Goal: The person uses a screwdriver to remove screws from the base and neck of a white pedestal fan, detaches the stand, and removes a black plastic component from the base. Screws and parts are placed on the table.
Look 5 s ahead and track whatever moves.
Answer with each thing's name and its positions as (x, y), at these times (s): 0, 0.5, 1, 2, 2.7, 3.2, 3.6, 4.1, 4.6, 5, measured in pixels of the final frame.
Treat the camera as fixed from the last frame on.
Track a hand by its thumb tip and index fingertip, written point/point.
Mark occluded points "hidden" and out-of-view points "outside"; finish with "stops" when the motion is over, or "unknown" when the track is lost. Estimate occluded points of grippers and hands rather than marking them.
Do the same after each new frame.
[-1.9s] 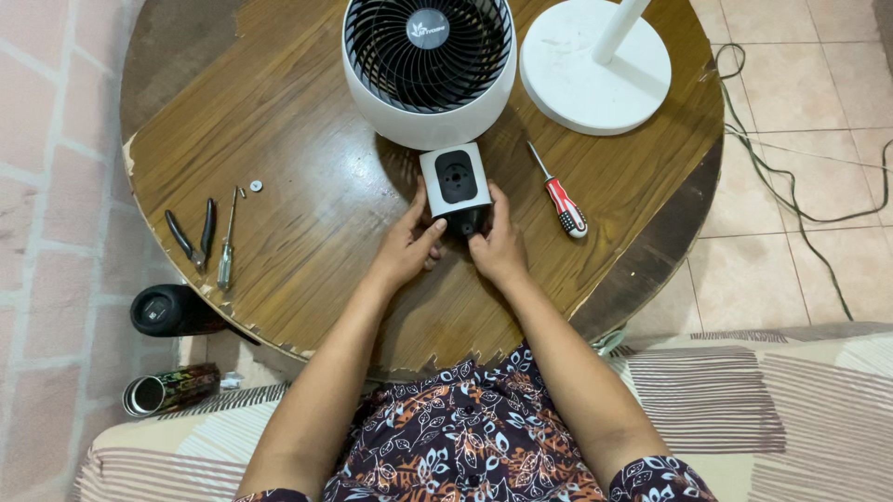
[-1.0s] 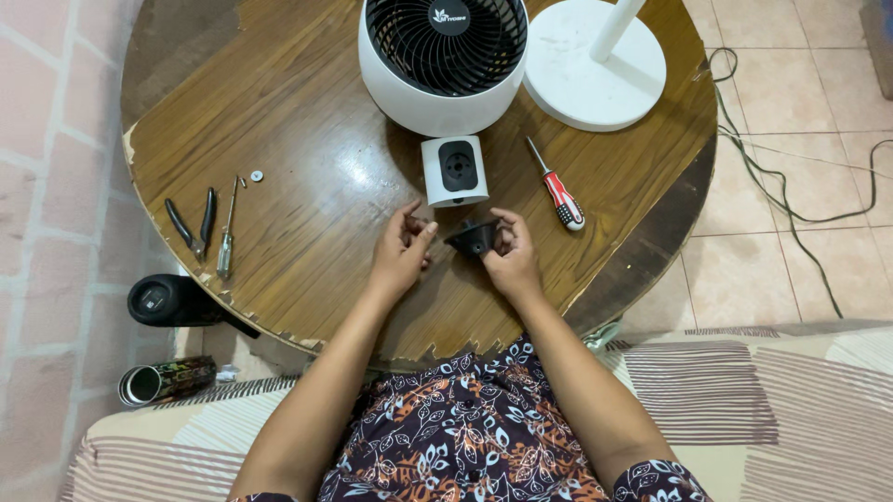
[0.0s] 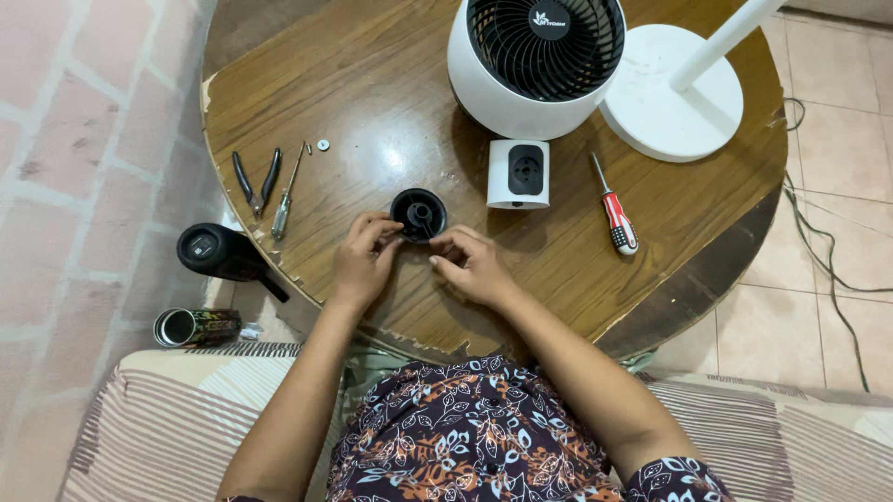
round black plastic component: (417, 215) (400, 208) (397, 184) (330, 67) (348, 89) stops
left hand: (398, 240)/(397, 225) (366, 229)/(372, 201) (348, 178)/(350, 171) (351, 175)/(350, 172) (362, 181)/(362, 179) (402, 205)/(391, 195) (478, 229)/(467, 195) (494, 211)/(475, 162) (492, 207)/(473, 169) (491, 208)/(482, 189)
right hand: (435, 259)/(435, 241) (421, 238)/(424, 209) (419, 218)/(422, 203) (356, 121)/(364, 88) (410, 194)/(413, 194) (461, 244)/(463, 241) (536, 245)/(535, 242) (570, 245)/(571, 240) (600, 234)/(617, 221) (593, 216)/(608, 202)

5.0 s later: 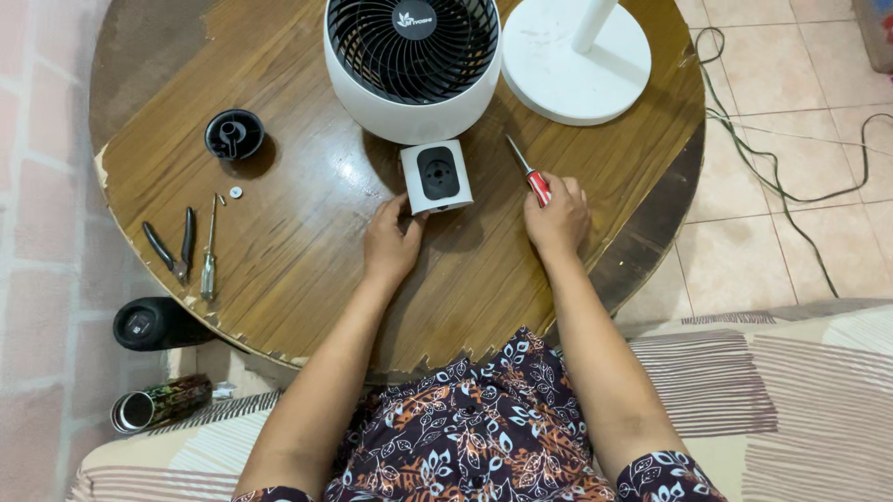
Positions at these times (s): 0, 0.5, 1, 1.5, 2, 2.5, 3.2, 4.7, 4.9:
white fan head with black grille and neck: (414, 78) (411, 80) (413, 80) (420, 73) (412, 73) (421, 70) (423, 65) (429, 57) (421, 58)
red and white handled screwdriver: (537, 183) (530, 204) (477, 203) (481, 205) (477, 214) (473, 214) (487, 229) (474, 216) (463, 213)
left hand: (424, 213)/(411, 196) (418, 213)/(412, 203) (416, 213)/(413, 202) (407, 210)/(409, 198) (410, 206)/(401, 196) (400, 197)/(394, 191) (420, 200)/(408, 174) (434, 163)/(420, 122) (427, 162)/(411, 124)
right hand: (530, 194)/(542, 176) (527, 211)/(532, 203) (467, 216)/(472, 210) (463, 212)/(471, 208) (458, 217)/(466, 212) (456, 219)/(464, 214) (486, 247)/(483, 235) (475, 236)/(469, 196) (464, 236)/(461, 196)

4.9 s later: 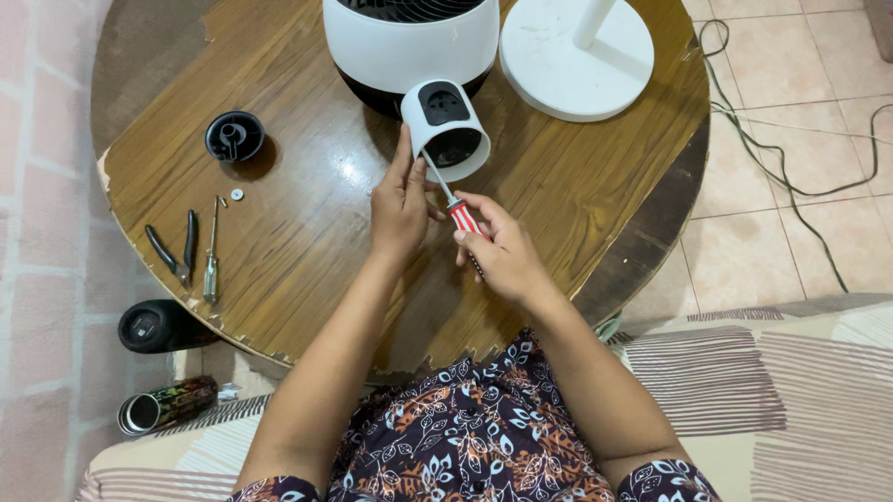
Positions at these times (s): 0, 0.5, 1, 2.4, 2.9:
white fan head with black grille and neck: (414, 59) (403, 65) (403, 67) (428, 58) (445, 58)
red and white handled screwdriver: (459, 212) (446, 213) (447, 214) (480, 223) (481, 231)
left hand: (423, 162)/(406, 124) (409, 167)/(396, 131) (409, 167)/(394, 133) (446, 192)/(422, 139) (452, 197)/(434, 141)
right hand: (460, 235)/(456, 195) (445, 233)/(442, 195) (448, 234)/(444, 200) (481, 236)/(478, 204) (487, 243)/(477, 226)

